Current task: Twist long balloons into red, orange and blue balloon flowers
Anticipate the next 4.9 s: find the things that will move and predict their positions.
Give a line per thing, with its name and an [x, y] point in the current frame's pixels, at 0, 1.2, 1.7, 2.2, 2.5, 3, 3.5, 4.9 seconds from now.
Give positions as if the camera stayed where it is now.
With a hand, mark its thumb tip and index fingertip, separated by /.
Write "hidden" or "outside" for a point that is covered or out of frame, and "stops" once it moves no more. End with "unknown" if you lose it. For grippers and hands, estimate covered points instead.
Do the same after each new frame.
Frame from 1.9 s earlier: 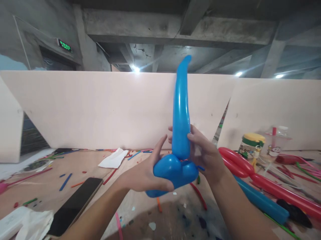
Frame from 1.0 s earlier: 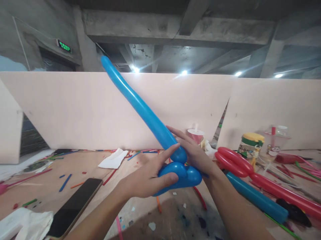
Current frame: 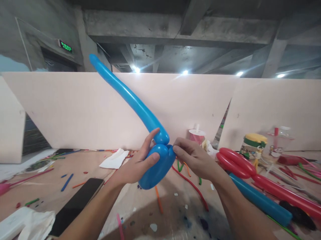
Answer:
long blue balloon: [154, 128] [161, 137] [166, 137] [191, 121] [176, 139] [167, 86] [164, 142] [169, 158]
left hand: [157, 152]/[156, 130] [156, 179]/[165, 144] [150, 194]/[168, 150] [136, 155]/[148, 134] [141, 132]/[160, 126] [177, 108]/[165, 72] [156, 130]/[158, 131] [159, 146]/[157, 146]
right hand: [172, 147]/[178, 157] [178, 172]/[175, 177] [164, 164]/[162, 168] [158, 136]/[161, 142] [162, 117]/[167, 127] [174, 68]/[170, 72] [168, 135]/[165, 138] [164, 140]/[163, 145]

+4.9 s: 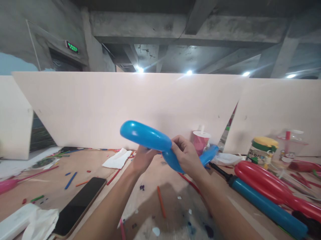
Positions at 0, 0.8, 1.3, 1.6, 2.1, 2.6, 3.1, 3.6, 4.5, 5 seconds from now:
long blue balloon: [173, 160] [164, 155] [169, 161] [169, 159] [174, 163] [181, 168] [191, 176] [188, 177] [163, 154] [164, 154]
left hand: [163, 147]/[161, 147] [164, 146]/[159, 145] [163, 153]/[162, 150] [165, 152]/[162, 150] [165, 151]/[163, 147] [166, 156]/[165, 152] [173, 166]/[173, 156] [171, 165]/[176, 157] [162, 140]/[158, 142] [166, 143]/[163, 142]
right hand: [168, 142]/[167, 147] [167, 149]/[164, 151] [169, 148]/[166, 149] [169, 147]/[167, 149] [167, 145]/[170, 137] [182, 139]/[174, 148] [176, 160]/[175, 159] [177, 157]/[176, 163] [169, 147]/[166, 149] [168, 148]/[166, 149]

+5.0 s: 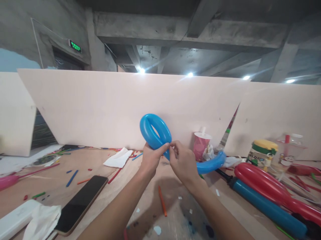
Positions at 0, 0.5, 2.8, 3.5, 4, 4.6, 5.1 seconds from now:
long blue balloon: [167, 153] [180, 146] [194, 167] [177, 178] [169, 178] [161, 178] [164, 171]
left hand: [169, 143]/[166, 142] [164, 142]/[159, 144] [164, 146]/[163, 143] [166, 144]/[168, 149] [172, 147]/[166, 140] [165, 145]/[160, 141] [149, 135]/[144, 134]
right hand: [171, 147]/[169, 149] [163, 153]/[162, 157] unknown

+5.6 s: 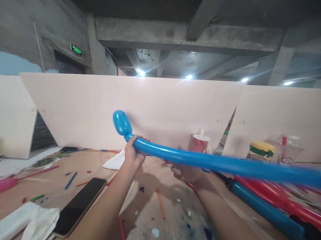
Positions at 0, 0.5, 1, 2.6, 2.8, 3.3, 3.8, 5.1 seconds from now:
long blue balloon: [166, 153] [170, 157] [171, 171] [170, 161] [169, 169] [168, 177] [169, 174] [167, 153]
left hand: [138, 134]/[138, 137] [151, 141]/[150, 146] [154, 147]/[152, 156] [146, 144]/[146, 150] [150, 147]/[149, 153] [154, 151]/[153, 159] [154, 150]/[153, 156] [147, 138]/[144, 141]
right hand: [178, 148]/[165, 154] [189, 140]/[185, 142] [186, 150]/[187, 158] unknown

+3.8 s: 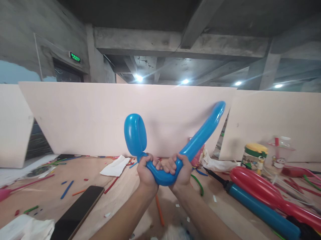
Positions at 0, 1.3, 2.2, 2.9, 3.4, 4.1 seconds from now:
long blue balloon: [167, 179] [164, 158] [157, 154] [162, 166] [162, 161] [162, 159]
left hand: [151, 155]/[150, 161] [144, 143]/[141, 146] [129, 135]/[126, 138] [150, 157]/[156, 141] [166, 154]/[160, 154] [153, 143]/[152, 148]
right hand: [177, 154]/[177, 162] [173, 146]/[174, 149] [161, 173]/[165, 177] [160, 180]/[165, 185] [168, 170]/[167, 171] [160, 165]/[165, 163]

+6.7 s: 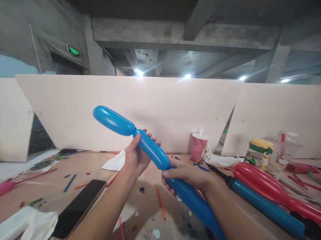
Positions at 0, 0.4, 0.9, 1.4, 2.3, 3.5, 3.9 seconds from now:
long blue balloon: [164, 163] [161, 164] [158, 167] [156, 174] [166, 151] [177, 153] [166, 153]
left hand: [141, 133]/[145, 132] [139, 132]/[147, 135] [136, 133]/[143, 134] [140, 135]/[149, 136] [153, 136]/[149, 138] [157, 150]/[152, 134] [161, 142]/[159, 137]
right hand: [163, 175]/[161, 171] [160, 177]/[160, 175] [158, 171]/[157, 177] [158, 177]/[151, 184] [165, 157]/[169, 157] [184, 149]/[185, 147] [167, 158]/[170, 156]

